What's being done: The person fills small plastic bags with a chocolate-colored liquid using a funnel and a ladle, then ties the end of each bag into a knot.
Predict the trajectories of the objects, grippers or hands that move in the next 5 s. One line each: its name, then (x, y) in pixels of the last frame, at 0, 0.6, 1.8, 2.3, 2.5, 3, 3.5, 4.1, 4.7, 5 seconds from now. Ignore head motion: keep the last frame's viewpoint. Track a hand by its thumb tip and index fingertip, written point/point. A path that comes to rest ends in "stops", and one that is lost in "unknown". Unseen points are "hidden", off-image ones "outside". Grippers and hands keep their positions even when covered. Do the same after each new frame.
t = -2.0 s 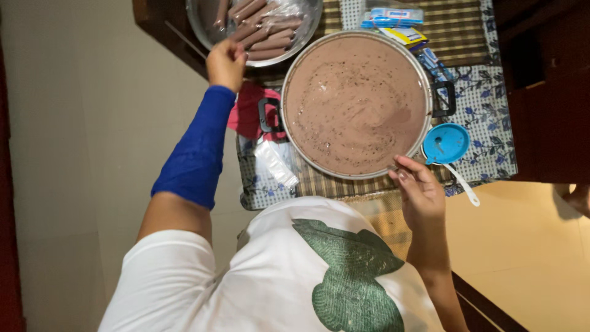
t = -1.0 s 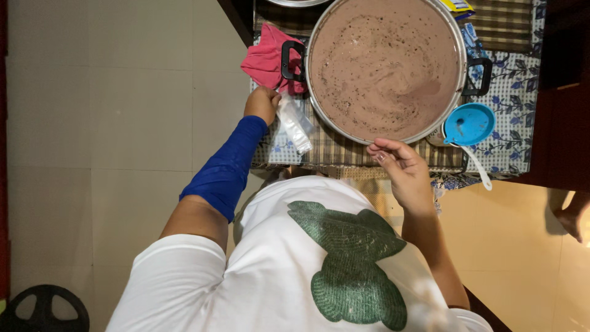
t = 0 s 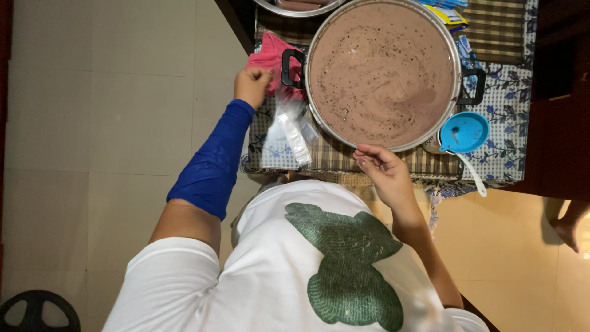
blue plastic funnel: (464, 133) (464, 133) (464, 133) (464, 133) (464, 133) (464, 133) (464, 133) (464, 131) (483, 102) (451, 100)
small clear plastic bag: (279, 105) (294, 120) (346, 143) (341, 151) (343, 159) (339, 158) (342, 153) (339, 158) stops
left hand: (271, 71)/(270, 78) (288, 73)/(294, 85) (344, 146)/(341, 148) (334, 182)/(341, 141) (354, 145)/(357, 154) (353, 146)/(354, 143) (352, 138)/(355, 135) (355, 139)/(359, 137) (360, 143)/(360, 132) (361, 142)/(361, 131)
right hand: (363, 162)/(361, 148) (363, 141)/(363, 121) (357, 129)/(354, 121) (356, 150)/(352, 145) (356, 153)/(353, 153) (391, 146)/(389, 135) (428, 154)/(440, 149) (453, 144)/(455, 147) (509, 137)/(511, 140) (494, 138)/(494, 138)

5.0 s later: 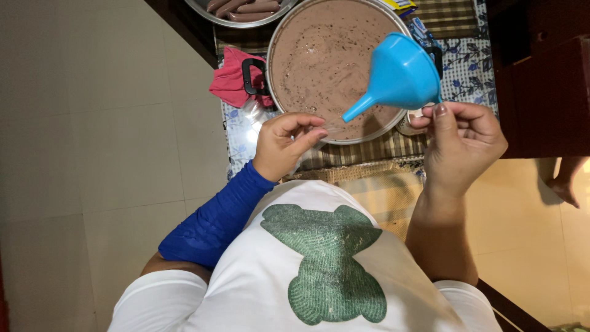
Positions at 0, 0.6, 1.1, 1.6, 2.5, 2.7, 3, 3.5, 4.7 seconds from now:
blue plastic funnel: (398, 77) (373, 87) (346, 98) (287, 68) (293, 75) (297, 76) (298, 77) (298, 77) (288, 74)
white plastic ladle: (415, 122) (415, 122) (415, 122) (428, 123) (415, 85) (407, 92) (397, 93) (386, 92) (328, 59)
small clear plastic bag: (304, 155) (304, 159) (307, 156) (269, 132) (278, 135) (281, 136) (282, 137) (280, 135) (277, 139)
left hand: (322, 134)/(320, 123) (325, 133)/(326, 124) (312, 133)/(319, 125) (269, 107)/(269, 98) (278, 111)/(279, 105) (281, 113)/(281, 107) (283, 113)/(282, 107) (282, 109)/(281, 102) (275, 99)/(273, 88)
right hand: (444, 104)/(444, 104) (418, 112)/(419, 110) (377, 134)/(390, 121) (445, 143)/(450, 139) (433, 120)/(436, 110) (423, 125)/(427, 115) (420, 122)/(425, 114) (414, 120)/(418, 110) (398, 90)/(399, 78)

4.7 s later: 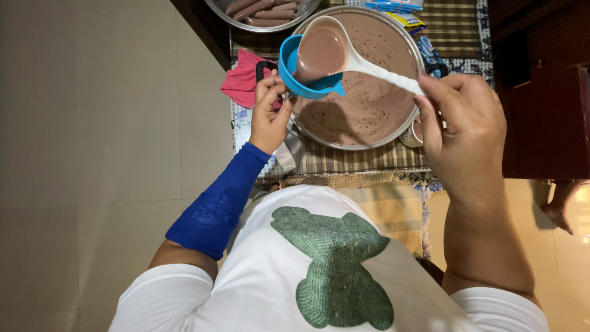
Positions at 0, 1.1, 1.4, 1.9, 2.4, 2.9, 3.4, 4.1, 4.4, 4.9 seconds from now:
blue plastic funnel: (307, 76) (285, 72) (285, 72) (279, 63) (282, 68) (290, 67) (304, 80) (313, 82) (332, 85) (424, 77)
white plastic ladle: (355, 63) (311, 60) (311, 59) (372, 43) (381, 94) (457, 124) (446, 146) stops
small clear plastic bag: (289, 138) (283, 138) (283, 138) (278, 136) (278, 136) (282, 132) (291, 139) (301, 133) (311, 136) (314, 133)
left hand: (291, 100)/(290, 89) (284, 97)/(280, 79) (283, 97)/(280, 80) (276, 97)/(276, 84) (275, 104)/(276, 89) (279, 104)/(282, 95) (290, 116)/(295, 103) (297, 122)/(302, 113) (305, 134)/(315, 114) (309, 134)/(318, 117)
right hand: (420, 96)/(422, 84) (393, 100)/(395, 90) (391, 98)/(396, 89) (438, 96)/(441, 79) (406, 136)/(408, 131) (474, 160)/(481, 154) (442, 150)/(453, 141) (342, 112)/(348, 110) (360, 100)/(370, 100) (452, 98)/(454, 106)

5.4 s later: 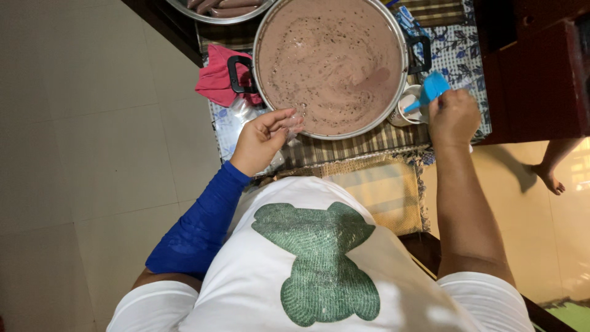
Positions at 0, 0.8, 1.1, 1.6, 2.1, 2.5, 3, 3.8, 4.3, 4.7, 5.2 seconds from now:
blue plastic funnel: (431, 90) (392, 105) stops
small clear plastic bag: (293, 128) (289, 121) (284, 123) (274, 124) (279, 125) (276, 125) (277, 123) (278, 120) (285, 125) (282, 125) (288, 132)
left hand: (284, 130)/(292, 112) (281, 125)/(274, 85) (280, 127)/(267, 81) (282, 121)/(294, 111) (284, 127)/(296, 120) (286, 131)/(296, 118) (288, 131)/(295, 121) (274, 111)/(295, 107) (285, 115)/(293, 130) (285, 114)/(297, 129) (291, 120)/(310, 120)
right hand: (437, 101)/(441, 104) (295, 134)/(295, 103) (285, 118)/(281, 107) (274, 125)/(269, 116) (276, 122)/(271, 110) (275, 123)/(270, 110) (274, 116)/(270, 104) (281, 100)/(280, 91) (304, 72)/(307, 66) (337, 82)/(308, 47) (296, 117)/(291, 115)

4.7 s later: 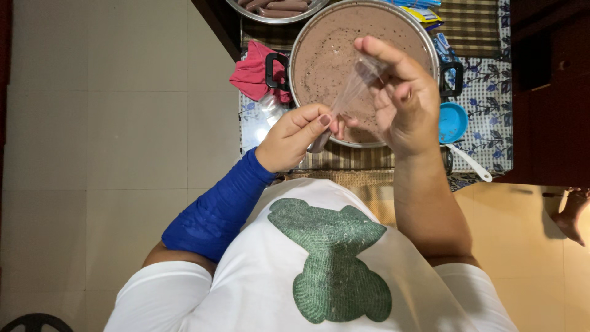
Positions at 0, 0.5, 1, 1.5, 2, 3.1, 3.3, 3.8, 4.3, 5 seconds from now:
small clear plastic bag: (327, 127) (330, 135) (329, 130) (332, 133) (331, 128) (322, 113) (316, 99) (324, 116) (306, 158) (299, 146)
left hand: (329, 117)/(337, 133) (334, 124)/(351, 127) (331, 113)/(345, 114) (339, 114)/(353, 121) (338, 112)/(348, 116) (310, 84)/(316, 87) (290, 67)/(298, 63) (308, 80)/(313, 85) (324, 134)/(330, 142) (320, 133)/(318, 140)
right hand: (398, 94)/(372, 56) (342, 122)/(337, 119) (339, 110)/(341, 105) (359, 119)/(343, 105) (345, 110)/(346, 107) (320, 153)/(335, 93) (324, 139)/(315, 127) (339, 129)/(322, 136) (353, 109)/(351, 101) (341, 125)/(342, 113)

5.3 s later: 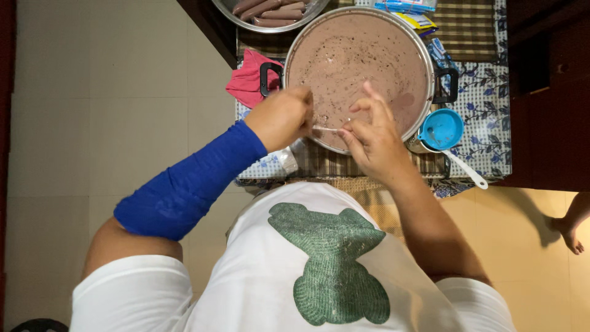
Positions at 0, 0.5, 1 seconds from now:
small clear plastic bag: (318, 130) (336, 163) (341, 136)
left hand: (309, 131)/(303, 124) (362, 153)/(369, 149) (350, 114)/(354, 112)
right hand: (343, 136)/(349, 134) (375, 131)/(377, 144) (337, 128)/(368, 112)

